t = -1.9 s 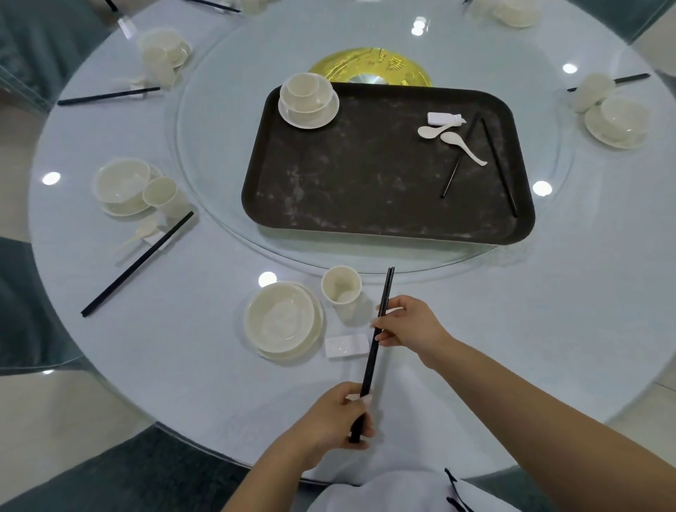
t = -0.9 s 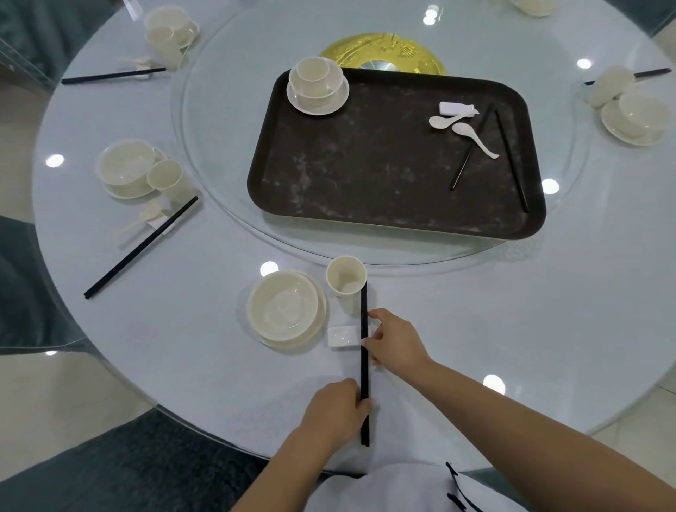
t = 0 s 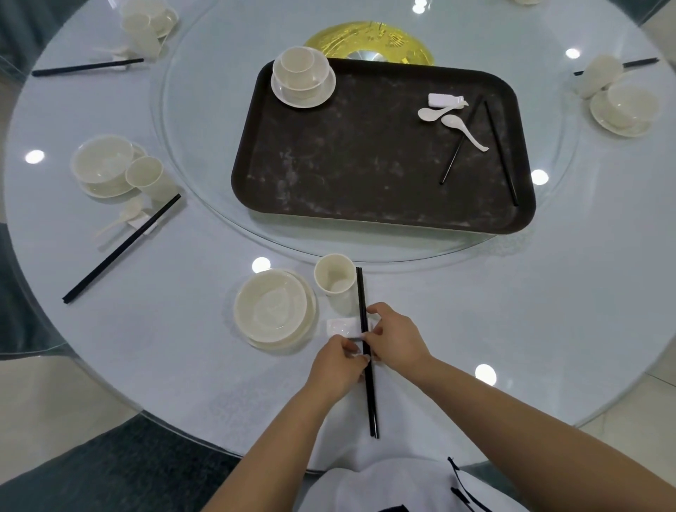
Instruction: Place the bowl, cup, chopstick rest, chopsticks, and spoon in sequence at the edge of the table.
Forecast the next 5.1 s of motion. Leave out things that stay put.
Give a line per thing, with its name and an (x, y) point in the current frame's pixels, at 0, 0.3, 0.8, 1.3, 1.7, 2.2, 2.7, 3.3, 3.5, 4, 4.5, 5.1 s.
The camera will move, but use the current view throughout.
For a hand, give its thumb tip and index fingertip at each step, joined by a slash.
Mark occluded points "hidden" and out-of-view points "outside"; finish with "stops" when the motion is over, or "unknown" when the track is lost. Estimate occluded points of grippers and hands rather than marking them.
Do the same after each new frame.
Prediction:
white soup spoon: (463, 130) (463, 130) (463, 130) (463, 130) (460, 124) (470, 118) (378, 269) (339, 337) (338, 338) (341, 336) (342, 342) (342, 342)
left hand: (365, 355)/(357, 350) (364, 354)/(359, 350) (367, 303)/(363, 307) (400, 191)/(393, 199) (409, 182)/(409, 188) (413, 193)/(415, 197) (376, 283)/(385, 299) (337, 356)/(350, 363) (335, 359)/(347, 370) (335, 359)/(351, 372) (290, 295)/(299, 316) (331, 220)/(312, 217)
right hand: (368, 331)/(368, 309) (367, 330)/(367, 309) (391, 265)/(393, 266) (463, 166)/(465, 164) (468, 139)/(477, 134) (470, 135)/(466, 140) (381, 285)/(374, 290) (349, 358)/(332, 354) (350, 361)/(338, 369) (358, 357)/(346, 353) (413, 244)/(413, 205) (432, 257)/(423, 211)

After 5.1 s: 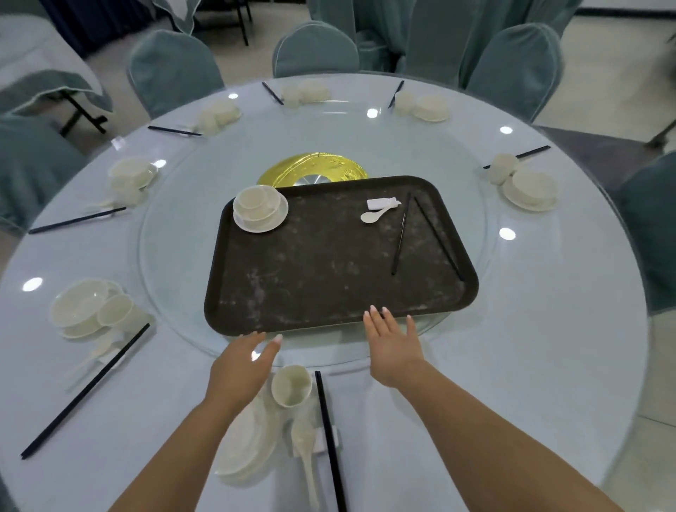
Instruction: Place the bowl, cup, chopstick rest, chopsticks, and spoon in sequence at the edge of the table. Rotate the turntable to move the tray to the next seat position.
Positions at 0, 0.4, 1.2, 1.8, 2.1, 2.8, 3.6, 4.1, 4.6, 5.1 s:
dark brown serving tray: (338, 253) (356, 244) (373, 233) (379, 226) stops
left hand: (278, 335)/(266, 331) (303, 327)/(296, 339) (371, 335)/(354, 333) (359, 410)/(369, 427) outside outside outside outside outside outside
right hand: (384, 351)/(370, 308) (419, 327)/(412, 289) (428, 327)/(416, 290) (424, 439)/(422, 400) outside/(427, 481) outside outside outside outside outside

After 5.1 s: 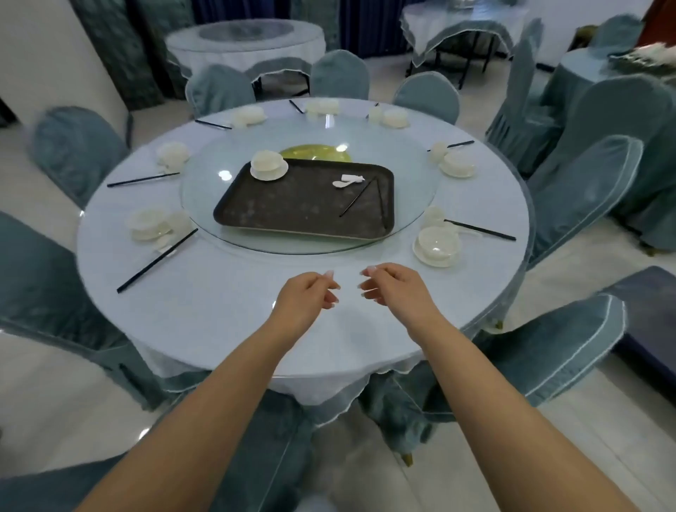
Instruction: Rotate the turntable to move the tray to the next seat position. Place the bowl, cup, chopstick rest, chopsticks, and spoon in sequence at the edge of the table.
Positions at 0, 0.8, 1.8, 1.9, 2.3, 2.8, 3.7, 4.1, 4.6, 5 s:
white bowl with saucer: (268, 168) (268, 168) (268, 168) (268, 168) (269, 172) (275, 190) (246, 284) (241, 287) stops
white cup: (266, 159) (266, 159) (266, 159) (266, 159) (265, 162) (271, 177) (241, 271) (234, 275) (232, 267) (267, 245)
left hand: (328, 267)/(339, 287) (275, 182)/(280, 191) (255, 182)/(250, 188) (257, 179)/(249, 184) (261, 183)/(256, 183) (260, 199)/(259, 196) (222, 300)/(223, 289) (214, 299)/(212, 294) (218, 270)/(224, 266) (254, 251)/(259, 241)
right hand: (372, 265)/(361, 273) (328, 181)/(322, 189) (306, 186)/(301, 189) (305, 187)/(300, 189) (306, 187)/(302, 189) (294, 188)/(293, 190) (272, 280)/(269, 279) (270, 270)/(264, 269) (245, 269)/(238, 268) (280, 234)/(273, 245)

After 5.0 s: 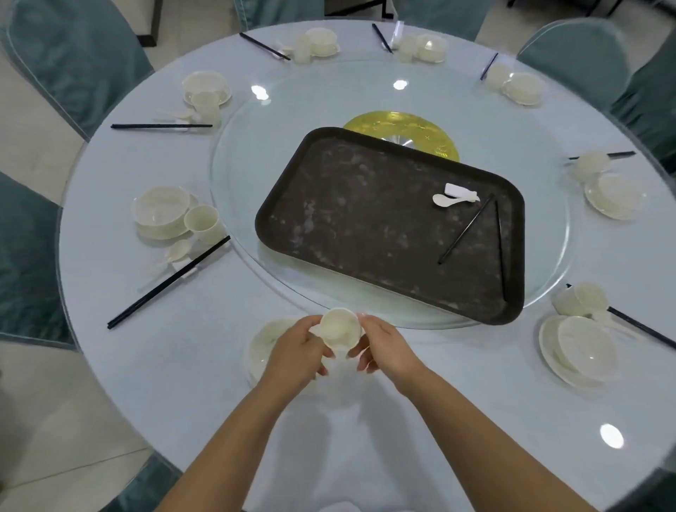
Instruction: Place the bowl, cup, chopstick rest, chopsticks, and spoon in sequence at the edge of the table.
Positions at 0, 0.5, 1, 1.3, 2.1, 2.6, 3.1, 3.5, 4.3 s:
white cup: (339, 329) (353, 342) stops
white chopstick rest: (461, 192) (461, 192) (461, 192) (461, 192) (457, 193) (462, 198) (454, 257) (422, 363) (354, 395)
left hand: (318, 336)/(327, 317) (343, 351)/(339, 331) (335, 285)/(333, 280) (395, 264)/(400, 263) (421, 257)/(423, 250) (427, 258)/(426, 253) (441, 273)/(433, 266) (403, 364)/(407, 363) (338, 395)/(336, 398)
right hand: (362, 311)/(348, 327) (374, 316)/(361, 335) (438, 274)/(430, 282) (479, 247)/(470, 251) (463, 188)/(472, 189) (470, 197)/(472, 200) (465, 250)/(466, 251) (436, 348)/(436, 354) (378, 397)/(371, 392)

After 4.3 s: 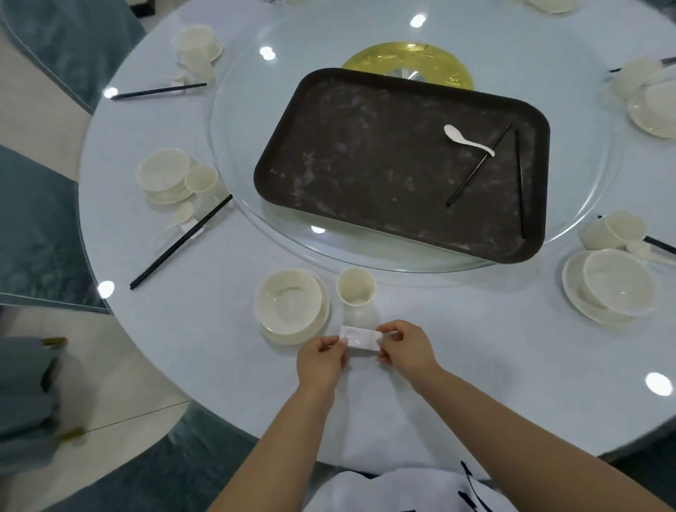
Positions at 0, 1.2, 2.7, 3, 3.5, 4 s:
pair of black chopsticks: (501, 174) (501, 174) (511, 169) (513, 177) (515, 177) (493, 204)
white soup spoon: (464, 140) (464, 140) (464, 140) (462, 139) (468, 146) (447, 222)
left hand: (345, 339)/(344, 341) (416, 284)/(411, 283) (486, 188)/(490, 191) (480, 154)/(477, 140) (480, 147)/(478, 159) (451, 239)/(445, 237)
right hand: (386, 340)/(379, 336) (492, 262)/(487, 258) (490, 182)/(500, 189) (491, 188)/(502, 192) (499, 185)/(511, 185) (478, 211)/(480, 214)

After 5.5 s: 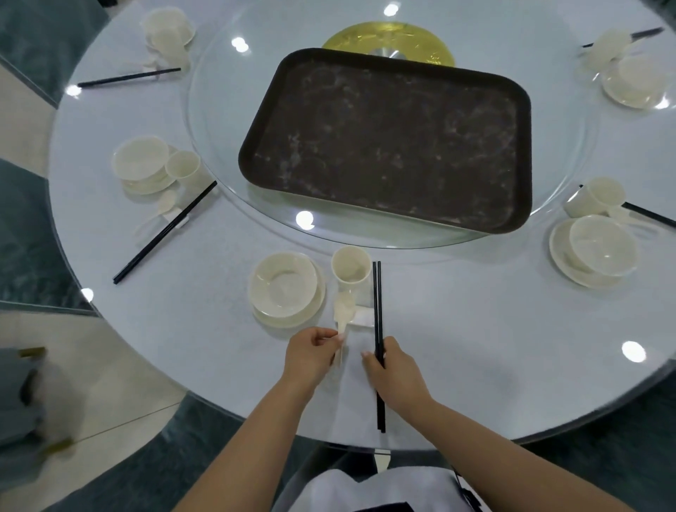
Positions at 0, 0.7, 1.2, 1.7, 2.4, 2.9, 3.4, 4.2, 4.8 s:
pair of black chopsticks: (379, 346) (379, 336) (389, 325) (373, 338) stops
left hand: (340, 333)/(338, 336) (322, 314)/(320, 324) (277, 308)/(274, 311) (307, 303)/(312, 314) (349, 375)/(349, 373) (367, 397)/(361, 368) (364, 424)/(365, 364) (367, 416)/(363, 358) (368, 416)/(364, 359)
right hand: (364, 350)/(375, 360) (362, 341)/(373, 352) (371, 328)/(384, 344) (358, 344)/(370, 355) (357, 355)/(370, 358) (360, 356)/(370, 358) stops

